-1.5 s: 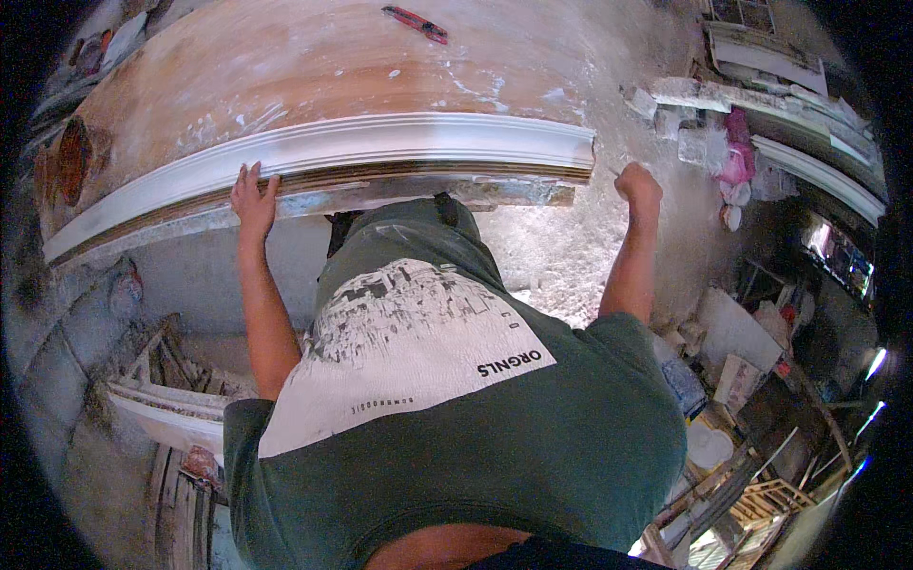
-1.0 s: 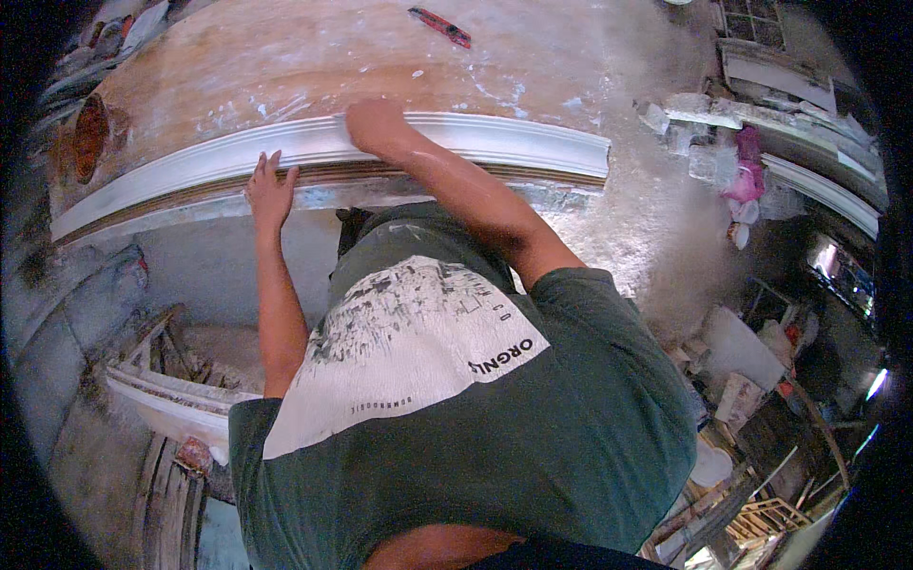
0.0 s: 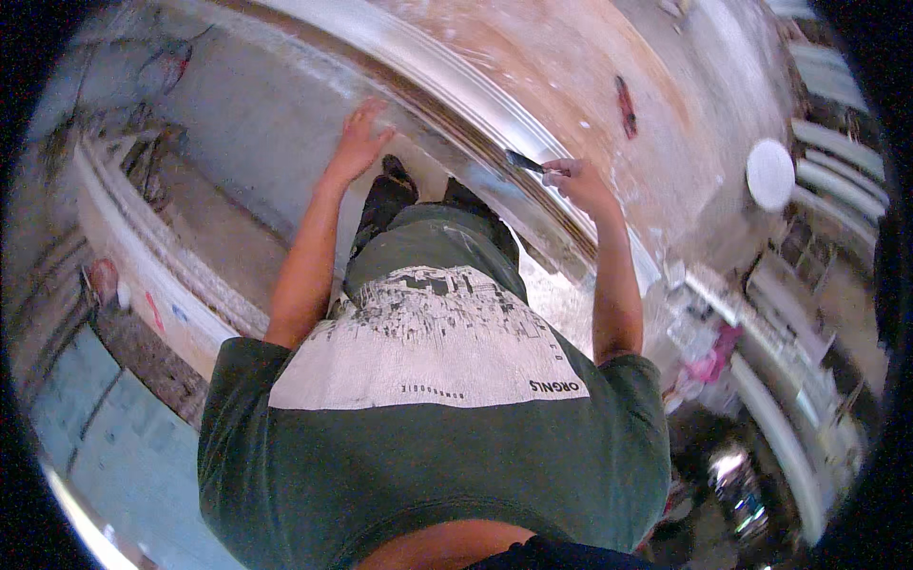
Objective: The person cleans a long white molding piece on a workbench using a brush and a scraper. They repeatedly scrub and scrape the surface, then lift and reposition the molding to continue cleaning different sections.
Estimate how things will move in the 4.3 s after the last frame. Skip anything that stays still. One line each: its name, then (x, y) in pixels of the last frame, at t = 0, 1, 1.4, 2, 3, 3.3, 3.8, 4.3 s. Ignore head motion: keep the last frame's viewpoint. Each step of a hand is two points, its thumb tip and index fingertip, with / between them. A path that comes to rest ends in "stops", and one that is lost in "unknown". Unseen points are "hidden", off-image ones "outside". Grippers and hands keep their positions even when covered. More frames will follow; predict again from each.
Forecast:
small dark-bladed scraper: (531, 164) outside outside outside outside stops
left hand: (391, 133)/(382, 106) (230, 137)/(236, 135) (220, 166)/(228, 170) (175, 126)/(182, 126) (160, 76)/(164, 77) (174, 31)/(179, 30) (206, 34)/(215, 36) outside
right hand: (547, 181)/(545, 173) outside outside outside outside outside (222, 60)/(232, 56) (258, 49)/(271, 44)

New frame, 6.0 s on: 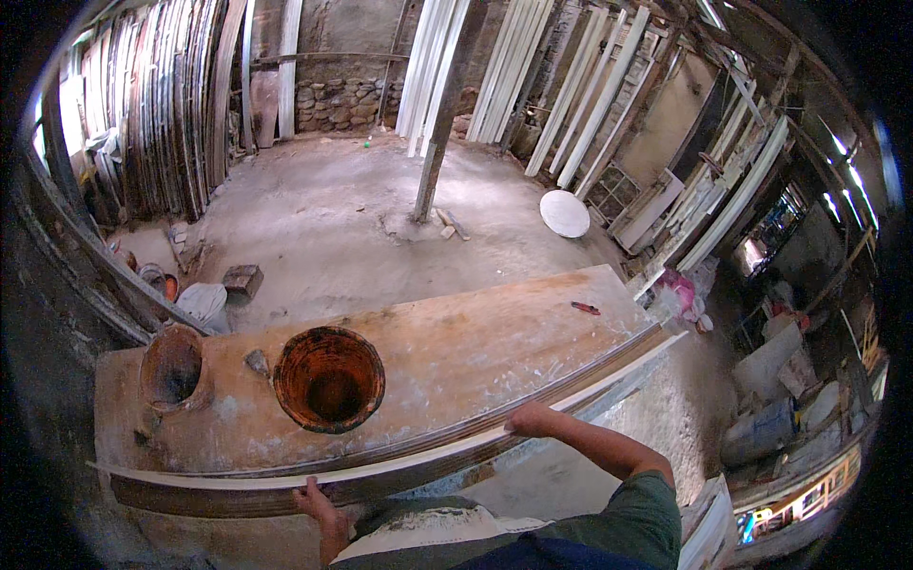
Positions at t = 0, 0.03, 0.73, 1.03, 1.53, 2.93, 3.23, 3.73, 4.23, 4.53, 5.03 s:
long white plaster molding: (407, 465) (406, 465) (425, 516) (483, 514) (666, 439) (729, 302) (718, 269) (671, 223) (623, 174) (602, 146) (571, 124)
left hand: (308, 482)/(305, 485) (306, 483)/(303, 487) (295, 520)/(285, 518) (352, 523)/(301, 522) (710, 431)/(703, 416) (738, 293)/(734, 296) (726, 270)/(723, 271) (686, 222)/(680, 224) (639, 180)/(634, 184) (615, 154)/(611, 156) (581, 120)/(579, 125)
right hand: (512, 430)/(516, 426) (513, 433)/(517, 429) (518, 505)/(521, 504) (526, 515)/(522, 510) (633, 479)/(636, 468) (725, 340)/(726, 340) (719, 314)/(718, 310) (682, 264)/(681, 265) (641, 217)/(638, 216) (616, 193)/(616, 194) (584, 152)/(584, 154)

